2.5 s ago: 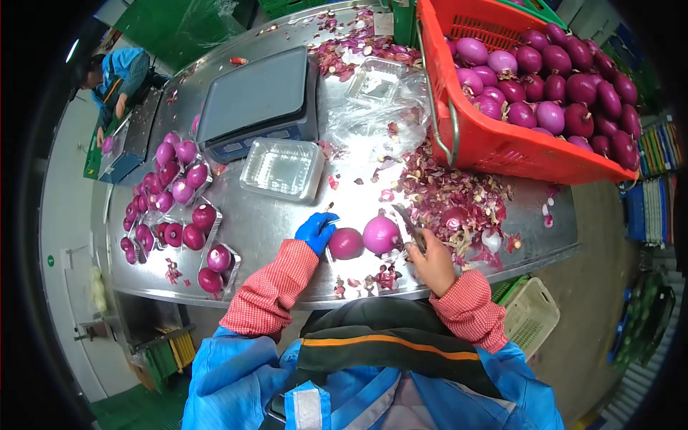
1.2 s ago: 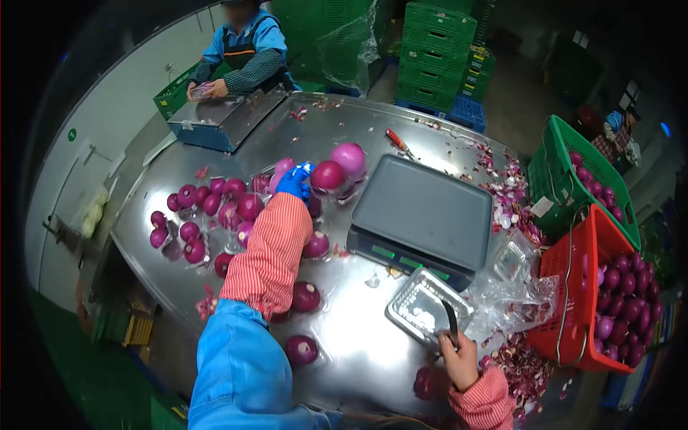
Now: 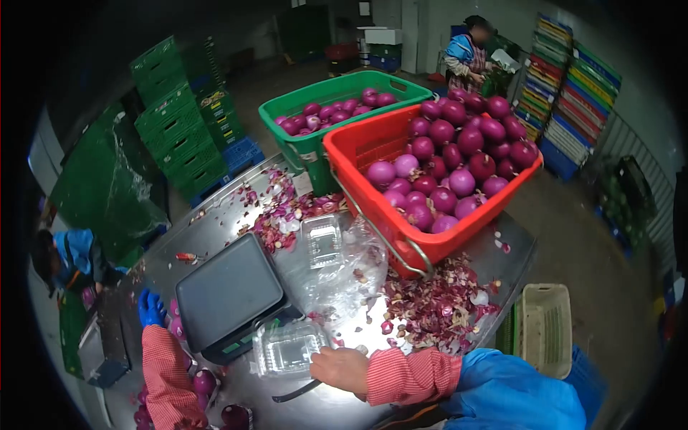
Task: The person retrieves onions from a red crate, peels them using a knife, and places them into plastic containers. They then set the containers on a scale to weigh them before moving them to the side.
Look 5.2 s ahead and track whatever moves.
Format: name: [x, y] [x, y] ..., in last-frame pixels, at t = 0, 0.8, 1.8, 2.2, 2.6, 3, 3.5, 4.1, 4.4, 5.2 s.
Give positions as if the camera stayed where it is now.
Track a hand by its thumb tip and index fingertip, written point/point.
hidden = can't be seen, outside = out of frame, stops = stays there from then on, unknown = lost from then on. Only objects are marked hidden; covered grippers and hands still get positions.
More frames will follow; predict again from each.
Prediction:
curved knife: [298, 392] hidden [511, 238] [483, 284] [489, 274] [477, 275] [502, 263] [484, 301] [503, 293] [467, 294]
light purple onion: hidden [381, 174] [483, 219] [483, 288] [470, 291] [476, 293] [481, 283] [483, 307] [478, 307] [397, 352]
clear plastic tray: [292, 348] hidden hidden hidden hidden hidden hidden hidden hidden [365, 363]
left hand: [150, 292]/[146, 289] [381, 184]/[392, 167] [496, 225]/[477, 203] [494, 291]/[474, 266] [486, 298]/[459, 271] [493, 305]/[468, 271] [495, 309]/[467, 269] [496, 321]/[476, 285] [494, 322]/[472, 285] [412, 253]/[413, 230]
right hand: [323, 374]/[321, 372] [451, 337]/[447, 320] [512, 248]/[506, 244] [503, 276]/[500, 261] [498, 281]/[495, 265] [488, 271]/[495, 269] [503, 277]/[486, 282] [502, 290]/[500, 282] [500, 297]/[498, 280] [471, 303]/[470, 301]

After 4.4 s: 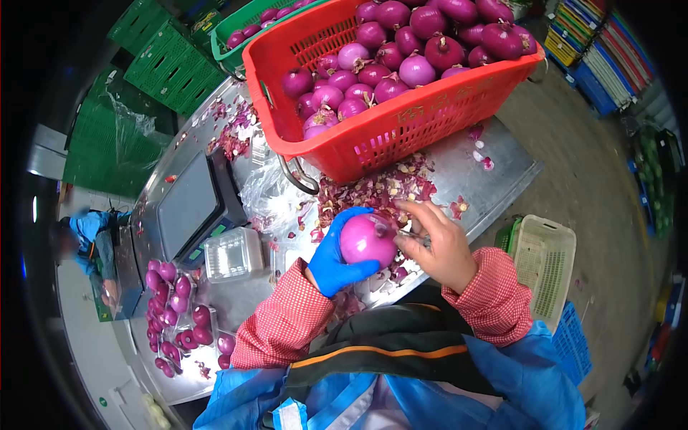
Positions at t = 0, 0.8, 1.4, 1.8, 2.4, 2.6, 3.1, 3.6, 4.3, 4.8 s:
curved knife: [406, 233] [387, 217] [423, 199] [437, 202] [363, 208] [407, 181] [363, 243] [390, 194] [406, 207] [394, 233]
light purple onion: [368, 242] [311, 268] stops
purple onion: hidden hidden hidden [334, 49] [357, 215] [344, 242] [355, 246] [362, 243] [374, 231] [365, 251]
left hand: [377, 270]/[368, 211] [258, 170]/[260, 143] [326, 99]/[315, 83] [340, 46]/[332, 44] [363, 243]/[360, 180] [347, 261]/[342, 200] [337, 260]/[359, 213] [361, 266]/[361, 205] [388, 260]/[365, 198] [380, 274]/[361, 222]
right hand: [401, 238]/[404, 213] [386, 230]/[393, 226] [419, 207]/[426, 209] [430, 206]/[435, 210] [404, 200]/[397, 183] [430, 193]/[427, 177] [402, 228]/[392, 211] [392, 224]/[389, 203] [401, 226]/[386, 226] [414, 230]/[406, 214]

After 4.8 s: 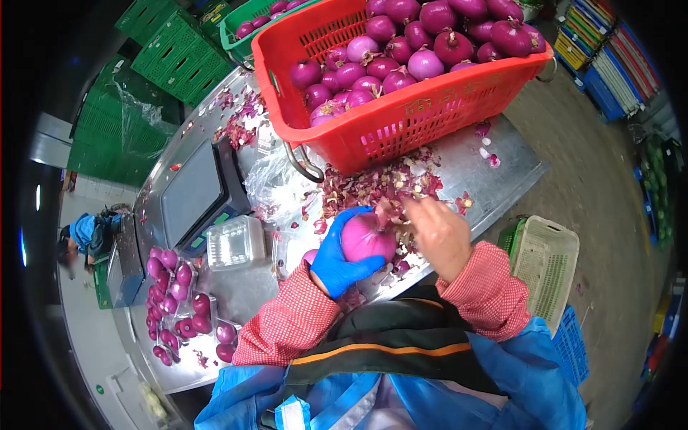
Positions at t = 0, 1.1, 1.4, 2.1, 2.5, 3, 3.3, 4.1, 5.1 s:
curved knife: [398, 224] [322, 249] [344, 254] [239, 241] [220, 271] [223, 277] [223, 276] [181, 311] [162, 277]
light purple onion: [312, 258] [291, 266] [310, 288] [195, 266] [155, 231] [160, 224] [154, 216] stops
purple onion: [368, 240] [312, 265] [329, 270] [190, 237] [149, 224] [155, 227] [149, 217] stops
clear plastic tray: [307, 261] [307, 261] [325, 281] [200, 248] [156, 227] [159, 226] [153, 217] stops
clear tray with two onions: hidden [183, 329] [183, 329] [183, 329] [183, 329] [183, 329] [183, 329] [183, 331] [157, 286]
clear tray with two onions: hidden [181, 283] [181, 283] [181, 283] [181, 283] [181, 283] [181, 283] [181, 283] [165, 267]
left hand: [383, 265]/[365, 212] [283, 256]/[276, 237] [293, 272]/[289, 259] [176, 269]/[180, 262] [155, 241]/[155, 241] [165, 229]/[162, 231] [151, 240]/[150, 239] [202, 345]/[175, 331] [165, 284]/[148, 275]
right hand: [419, 222]/[411, 205] [329, 268]/[340, 254] [350, 277]/[354, 264] [245, 264]/[246, 264] [227, 275]/[221, 266] [231, 271]/[224, 260] [234, 273]/[225, 263] [186, 311]/[170, 292] [167, 277]/[154, 265]

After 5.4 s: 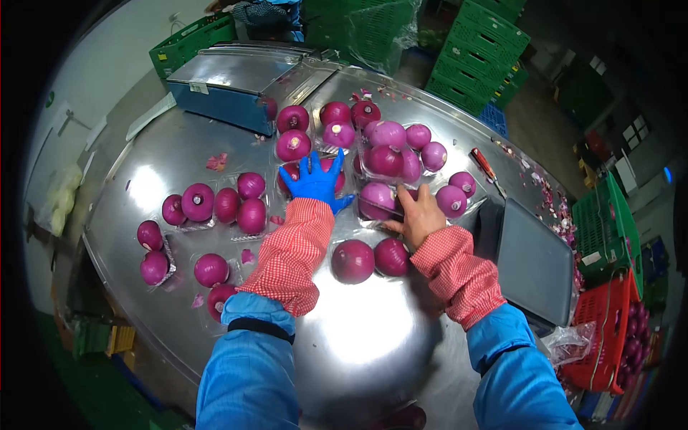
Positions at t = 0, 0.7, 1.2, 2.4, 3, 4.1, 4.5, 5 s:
curved knife: [382, 207] [357, 269] [353, 240] [510, 427] [542, 429] [523, 391] [545, 420] outside
clear plastic tray: [518, 357] [518, 357] [518, 357] [518, 357] [518, 357] [524, 359] [548, 372] [531, 424]
clear tray with two onions: [372, 259] [372, 243] [366, 220] [376, 230] [376, 230] [376, 230] [376, 230] hidden
clear tray with two onions: [401, 424] [401, 424] [401, 424] [401, 424] outside [318, 282] [366, 314] hidden
clear tray with two onions: [389, 201] [393, 185] [393, 185] [393, 185] [393, 185] [393, 185] hidden hidden
clear tray with two onions: [217, 285] [218, 289] [224, 204] [235, 227] [235, 227] [235, 227] hidden hidden
left hand: [350, 201]/[340, 152] [248, 320]/[218, 270] [246, 208]/[233, 172] [414, 342]/[413, 337] outside [347, 315]/[330, 265] [394, 298]/[399, 256] unknown
right hand: [392, 225]/[402, 188] [382, 266]/[397, 224] [371, 243]/[388, 201] [513, 426]/[518, 421] [540, 428]/[541, 426] [531, 395]/[535, 392] [554, 413]/[557, 412] outside/[554, 427]

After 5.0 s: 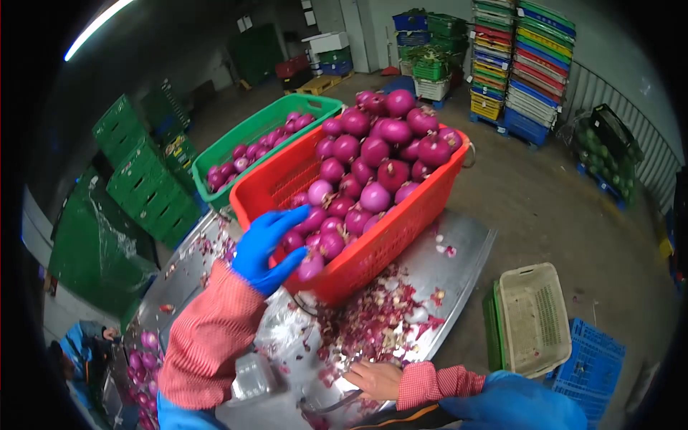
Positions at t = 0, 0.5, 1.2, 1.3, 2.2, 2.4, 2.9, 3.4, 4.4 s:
curved knife: [339, 403] [400, 346] [424, 286] [428, 272] [378, 352] [382, 320] [350, 363] [370, 335] [417, 311]
dark red onion: [356, 121] [402, 102] [386, 119] [384, 175] [333, 359] [352, 353] [353, 368] [344, 375] hidden
left hand: [300, 255]/[304, 210] [395, 118]/[405, 87] [381, 123]/[376, 111] [366, 182]/[369, 169] [334, 358]/[325, 331] [359, 383]/[331, 329] [367, 378]/[347, 344] [360, 388]/[332, 353] [420, 128]/[435, 115]
right hand: [359, 394]/[350, 377] [411, 348]/[400, 329] [423, 312]/[421, 306] [430, 277]/[427, 276] [366, 361]/[362, 329] [373, 343]/[360, 344] [379, 351]/[369, 338] [366, 356]/[366, 341] [426, 319]/[426, 317]

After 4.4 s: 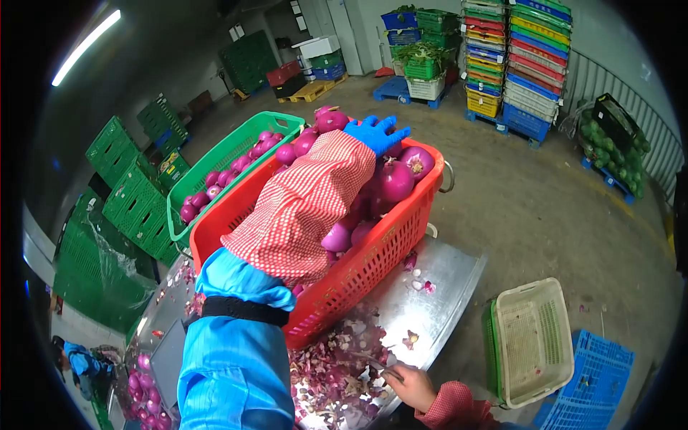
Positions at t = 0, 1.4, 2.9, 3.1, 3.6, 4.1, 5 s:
curved knife: [376, 365] [292, 414] [318, 394] [308, 416] [318, 411] [309, 392] [304, 407]
dark red onion: [387, 145] [283, 426] [298, 403] [295, 411] [303, 423] [302, 420] [293, 414]
left hand: [379, 149]/[400, 130] outside/[282, 403] [296, 422]/[290, 384] [299, 428]/[283, 388] outside/[298, 398] outside/[291, 393] [314, 429]/[271, 393]
right hand: [384, 376]/[387, 372] [318, 404]/[304, 393] [312, 415]/[310, 392] [329, 415]/[316, 402] [341, 401]/[328, 389] [313, 415]/[310, 397] [331, 411]/[328, 406]

